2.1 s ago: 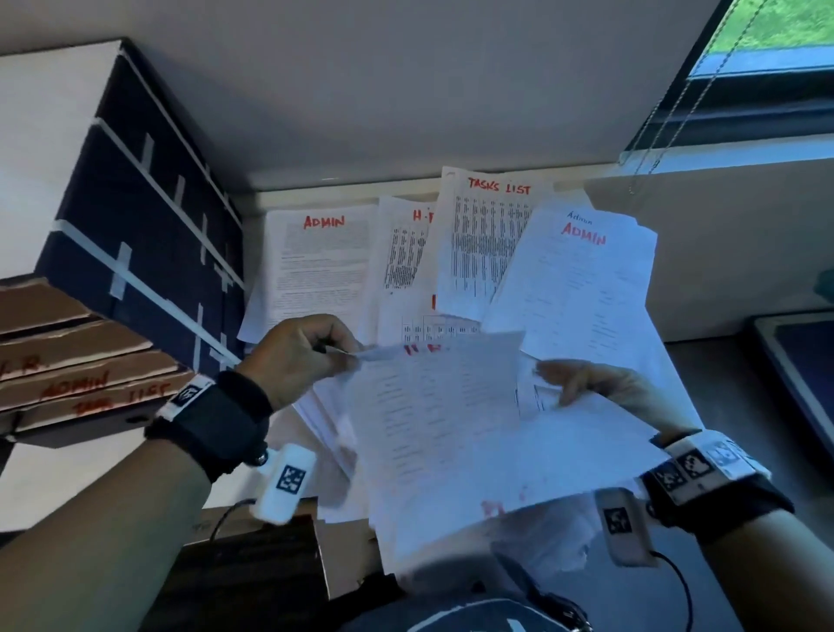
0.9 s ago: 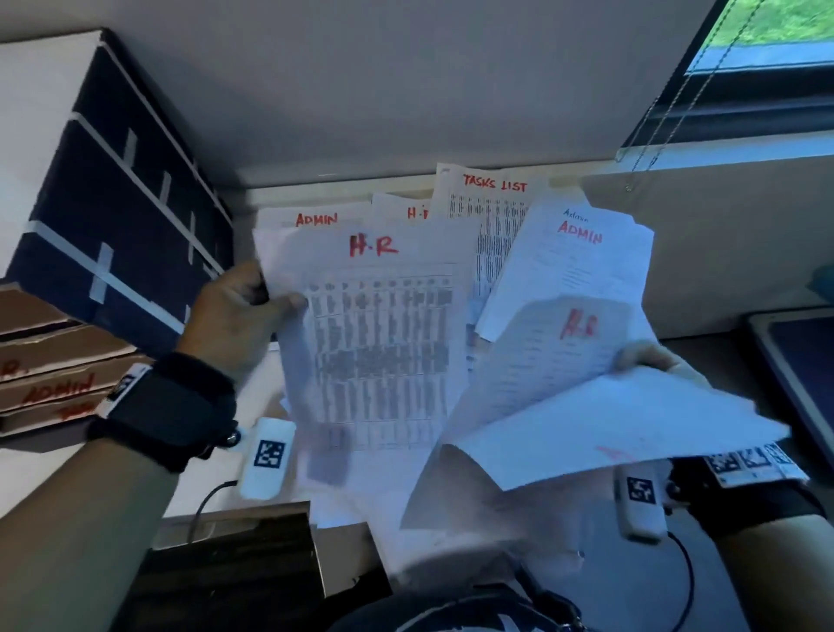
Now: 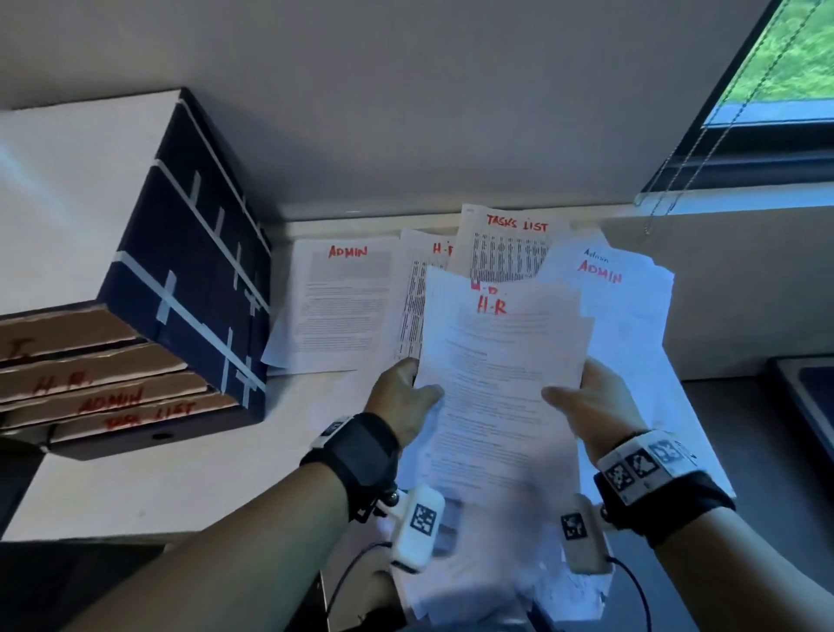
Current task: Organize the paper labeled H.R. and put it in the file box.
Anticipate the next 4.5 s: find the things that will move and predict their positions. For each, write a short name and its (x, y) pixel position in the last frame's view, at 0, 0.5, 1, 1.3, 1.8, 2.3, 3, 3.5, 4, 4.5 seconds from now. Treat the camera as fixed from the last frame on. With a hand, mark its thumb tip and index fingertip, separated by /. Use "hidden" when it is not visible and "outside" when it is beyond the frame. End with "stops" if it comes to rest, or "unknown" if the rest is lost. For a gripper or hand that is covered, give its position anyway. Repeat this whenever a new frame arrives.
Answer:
bunch of H.R. papers: (495, 397) (481, 324) (485, 309) (524, 307) (463, 331) (495, 185) (489, 325) (545, 350) (452, 291) (446, 311)
left hand: (441, 387)/(437, 384) (407, 351)/(385, 304) (405, 339)/(410, 309) (424, 362)/(431, 358) (439, 288)/(439, 290) (404, 240)/(397, 216) (428, 358)/(423, 331) (475, 314)/(489, 316) (371, 370)/(356, 343) (399, 470)/(379, 423)
right hand: (547, 393)/(540, 370) (535, 350)/(564, 306) (538, 357)/(543, 326) (559, 392)/(554, 376) (528, 318)/(506, 251) (583, 215)/(572, 190) (537, 364)/(546, 341) (586, 349)/(583, 307) (511, 312)/(516, 316) (567, 377)/(600, 406)

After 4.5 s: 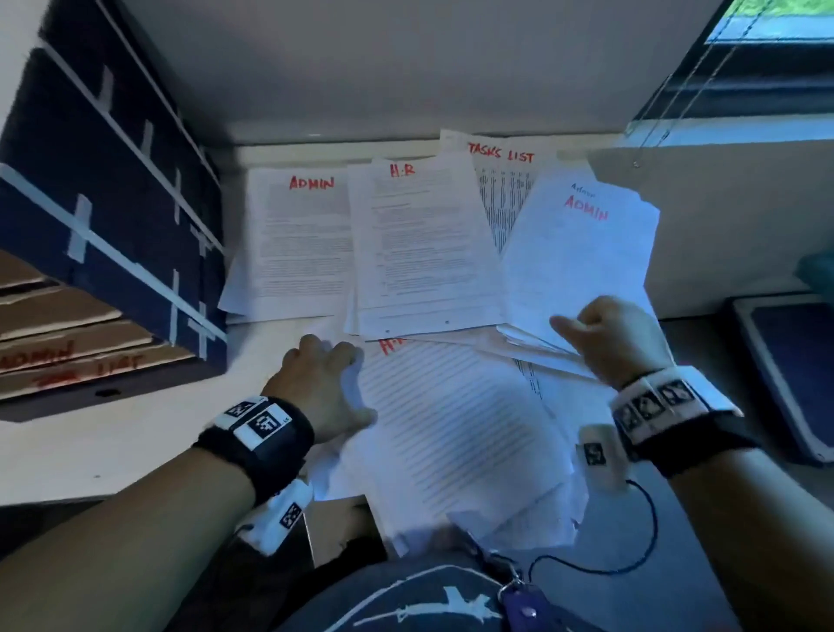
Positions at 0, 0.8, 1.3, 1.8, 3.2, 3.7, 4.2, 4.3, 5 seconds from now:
loose stack of I.T. and mixed papers: (456, 437) (460, 457) (442, 444) (428, 376) (452, 397) (489, 405) (521, 412) (315, 329) (315, 329)
bunch of Admin table sheets: hidden hidden hidden (314, 488) (326, 457) (370, 422) (410, 390) (426, 416) (417, 395)
single H.R. text sheet: (456, 437) (459, 456) (439, 441) (423, 391) (456, 408) hidden hidden hidden hidden
left hand: (377, 418)/(355, 371) (379, 417)/(360, 355) (305, 381)/(297, 377) (264, 258)/(296, 259) (337, 435)/(325, 434) unknown
right hand: (553, 318)/(586, 348) (521, 458)/(514, 446) unknown

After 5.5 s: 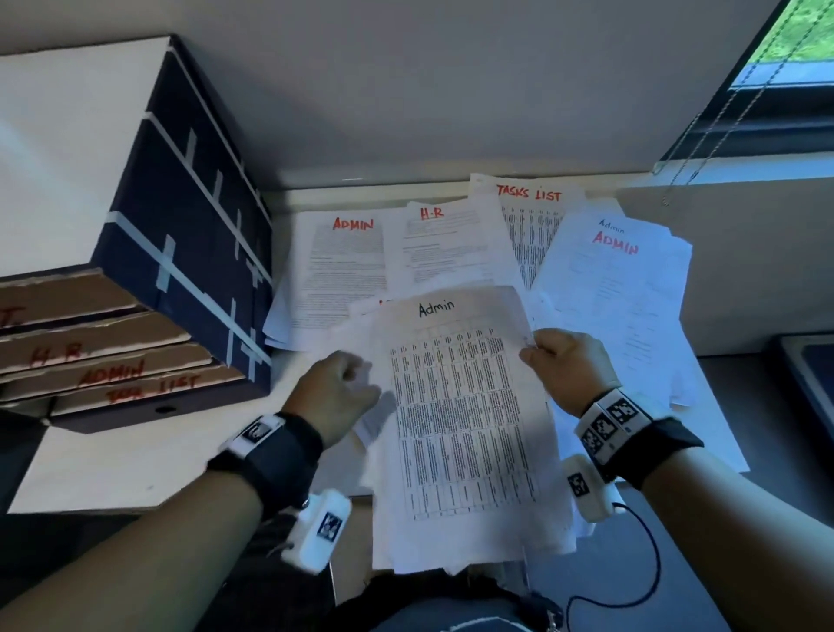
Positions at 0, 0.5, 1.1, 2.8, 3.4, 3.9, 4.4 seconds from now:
bunch of Admin table sheets: (463, 424) (467, 421) (470, 422) (482, 434) (496, 443) (508, 450) (501, 420)
left hand: (381, 386)/(366, 362) (401, 324)/(394, 303) (402, 327)/(410, 326) (405, 314)/(405, 314) unknown
right hand: (525, 352)/(542, 368) (530, 345)/(526, 332) (520, 324)/(553, 276) (551, 401)/(546, 428) unknown

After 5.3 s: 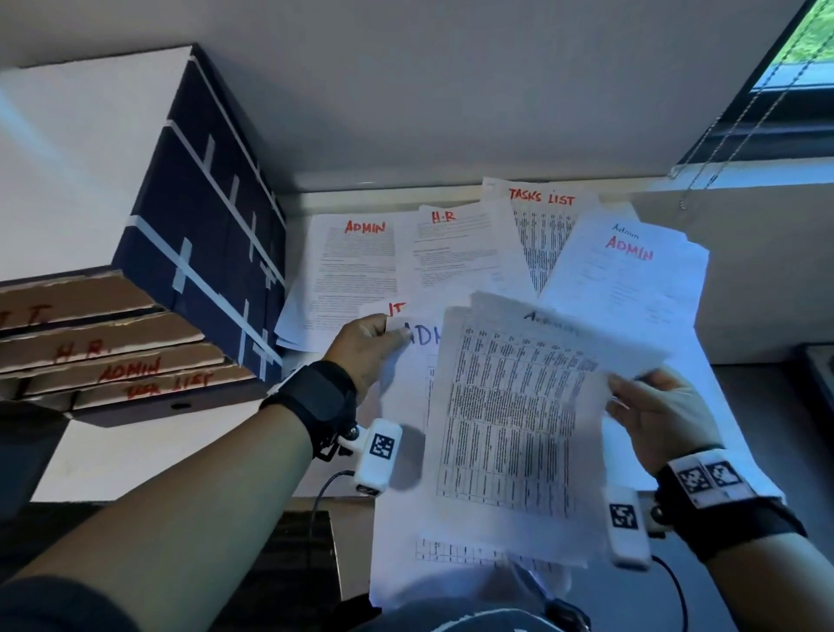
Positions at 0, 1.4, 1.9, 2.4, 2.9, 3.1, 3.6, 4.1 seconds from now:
bunch of Admin table sheets: (508, 430) (481, 466) (475, 464) (473, 464) (473, 473) (475, 469) (476, 470) (492, 439)
left hand: (408, 334)/(410, 339) (382, 370)/(385, 373) (374, 373)/(385, 372) (386, 361)/(395, 355) (387, 390)/(398, 367) (387, 382)/(395, 358) (394, 375)/(397, 382) (372, 348)/(360, 349)
right hand: (607, 381)/(618, 380) (545, 391)/(543, 377) (526, 410)/(523, 409) (525, 425)/(514, 421) (558, 442)/(537, 440) (544, 445)/(530, 441) (553, 452)/(536, 448) (588, 373)/(588, 357)

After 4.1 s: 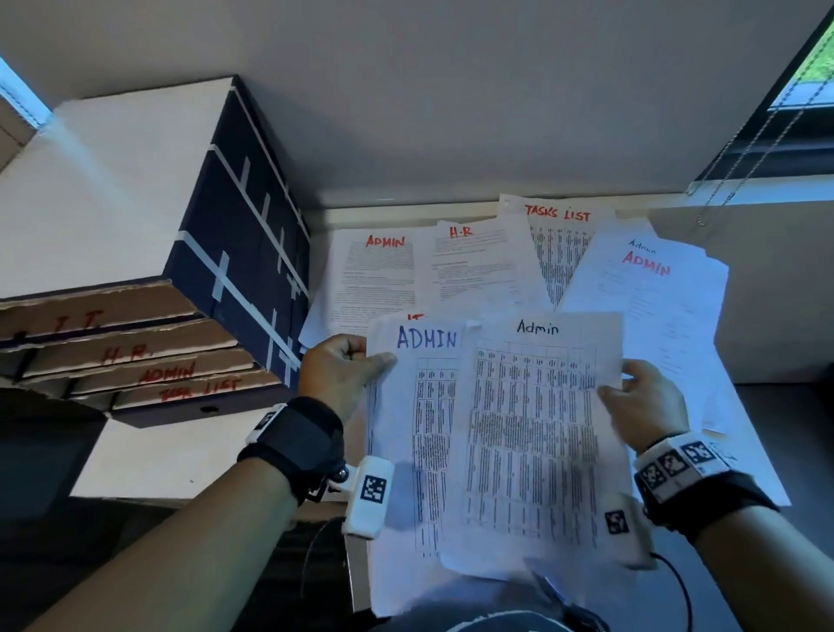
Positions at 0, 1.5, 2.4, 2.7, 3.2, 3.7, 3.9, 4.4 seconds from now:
bunch of Admin table sheets: (508, 450) (496, 465) (542, 480) (546, 479) (507, 475) (547, 460) (547, 449) (526, 344)
left hand: (392, 357)/(381, 358) (396, 387)/(405, 378) (413, 375)/(408, 341) (413, 375)/(405, 361) (433, 385)/(402, 378) (434, 362)/(442, 379) (485, 398)/(471, 389) (437, 332)/(434, 333)
right hand: (604, 386)/(604, 371) (574, 421)/(579, 425) (593, 413)/(626, 355) (602, 441)/(597, 411) (564, 420)/(558, 402) (613, 406)/(611, 386) (608, 383)/(621, 349) (595, 318)/(590, 306)

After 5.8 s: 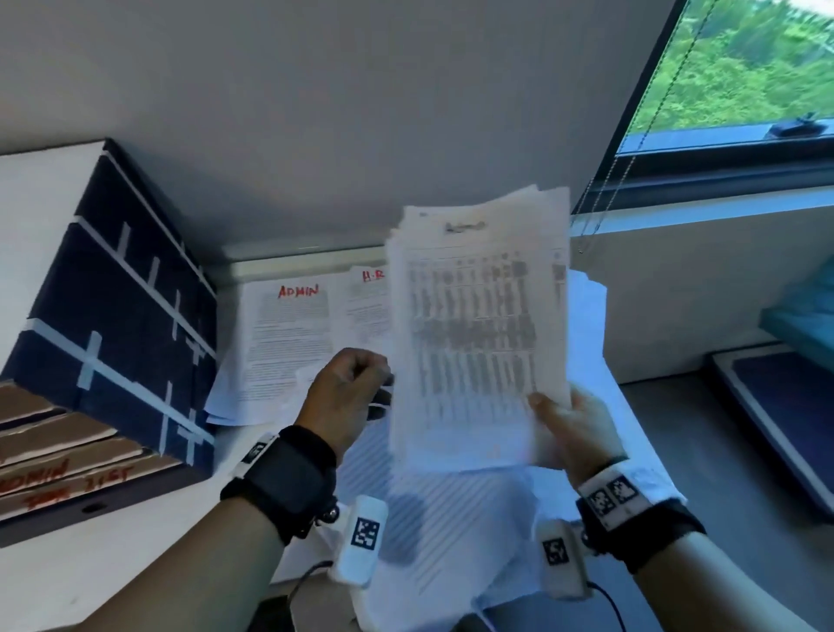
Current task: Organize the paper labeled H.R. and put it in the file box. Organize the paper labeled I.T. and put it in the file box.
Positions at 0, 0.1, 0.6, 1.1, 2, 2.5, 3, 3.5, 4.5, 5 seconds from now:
bunch of Admin table sheets: (476, 332) (531, 324) (553, 342) (545, 350) stops
single H.R. text sheet: (450, 528) (450, 528) (450, 528) (450, 528) (413, 510) (408, 481) (400, 423) (382, 293) (386, 314) (384, 310)
I.T. sheet: hidden hidden (354, 408) (354, 408) (354, 408) (354, 408) (354, 408) (354, 408) (354, 455) (291, 453)
left hand: (381, 371)/(375, 380) (375, 385)/(368, 388) (332, 455)/(293, 413) (282, 423)/(275, 411) (340, 477)/(328, 477) (311, 395)/(312, 405) (345, 446)/(341, 443) (316, 428)/(287, 405) (330, 399)/(329, 389) (294, 448)/(296, 453)
right hand: (534, 395)/(531, 393) (571, 391)/(570, 391) (574, 392)/(610, 393) (454, 469)/(483, 423) (491, 446)/(470, 415) (478, 469)/(467, 450) (470, 459)/(466, 452) (454, 313)/(456, 319) (462, 324)/(462, 327) (464, 316)/(465, 323)

